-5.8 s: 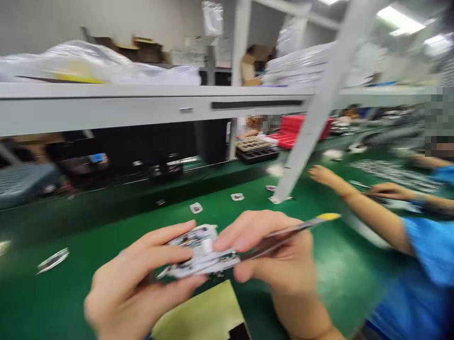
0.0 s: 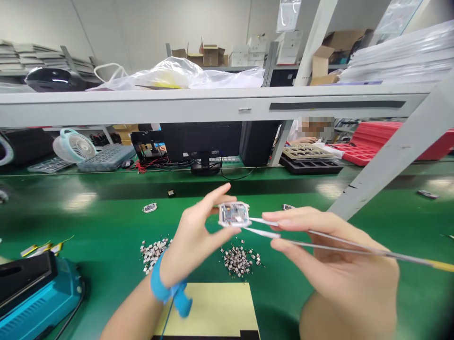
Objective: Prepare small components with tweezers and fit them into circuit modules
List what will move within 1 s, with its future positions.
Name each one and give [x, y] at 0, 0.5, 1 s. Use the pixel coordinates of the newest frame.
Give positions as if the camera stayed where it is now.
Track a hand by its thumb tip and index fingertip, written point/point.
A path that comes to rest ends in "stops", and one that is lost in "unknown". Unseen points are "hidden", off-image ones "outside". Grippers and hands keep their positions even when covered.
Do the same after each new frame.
metal tweezers with white tips: [348, 246] [309, 273] [297, 258]
white circuit module: [233, 214] [232, 229] [230, 235]
left hand: [233, 218]/[225, 182] [232, 242]/[231, 238] [231, 256]/[218, 258]
right hand: [280, 235]/[288, 227] [259, 258]/[254, 254] [256, 252]/[263, 243]

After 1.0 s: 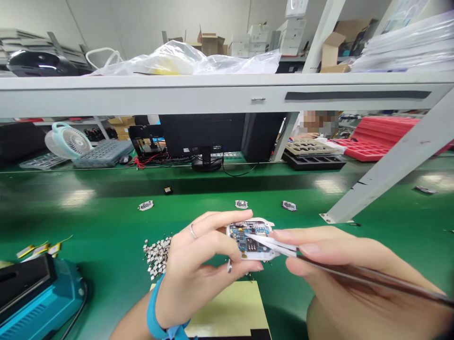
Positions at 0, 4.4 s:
white circuit module: [252, 240] [268, 234]
left hand: [255, 263]/[242, 267] [266, 258]/[264, 243]
right hand: [287, 261]/[307, 256] [325, 305]/[324, 302]

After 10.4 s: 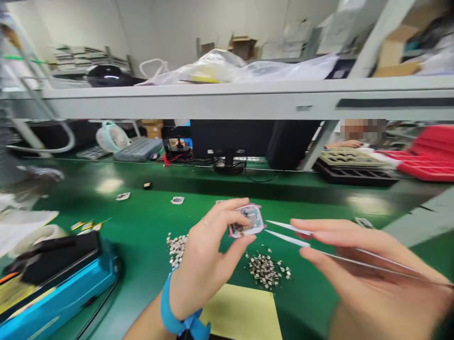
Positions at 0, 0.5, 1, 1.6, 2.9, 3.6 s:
metal tweezers with white tips: hidden [349, 306] [389, 296] [396, 299] [368, 317] [376, 317]
pink-edged circuit module: [246, 221] [258, 234] [258, 247] [261, 252] [265, 268] [266, 270]
left hand: [247, 231]/[249, 223] [262, 249]/[264, 236] [272, 275]/[258, 271] [278, 281]/[266, 285] [298, 304]/[271, 281] [292, 308]/[276, 274]

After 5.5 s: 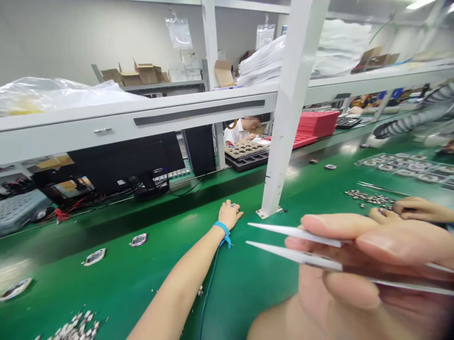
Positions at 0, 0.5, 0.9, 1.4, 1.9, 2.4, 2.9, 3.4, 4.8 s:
metal tweezers with white tips: hidden [270, 253] [146, 299] outside [49, 337] hidden hidden hidden hidden
white circuit module: hidden [204, 203] [95, 275] [43, 320] [26, 331] outside outside outside [147, 224]

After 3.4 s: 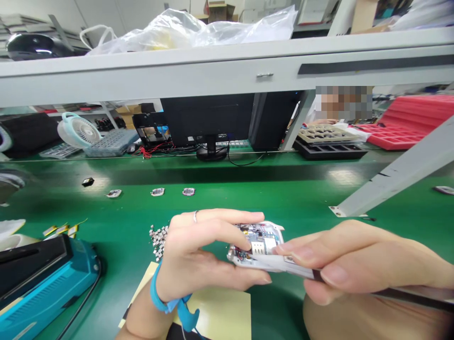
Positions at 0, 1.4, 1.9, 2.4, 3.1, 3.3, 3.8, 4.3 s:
metal tweezers with white tips: [348, 281] hidden hidden [336, 189] [262, 233] [257, 248] [244, 295] [234, 321]
yellow sheet with black adhesive strip: [206, 313] [206, 313] [206, 313] [197, 321] [225, 302] [206, 305] [204, 302] [197, 300]
white circuit module: [257, 242] [240, 179] [221, 192] stops
left hand: [273, 283]/[251, 254] [246, 180]/[239, 180] [229, 179]/[230, 167] [184, 331]/[212, 325] [230, 326]/[246, 298] [209, 276]/[220, 274] [189, 234]/[194, 231] [221, 255]/[218, 251]

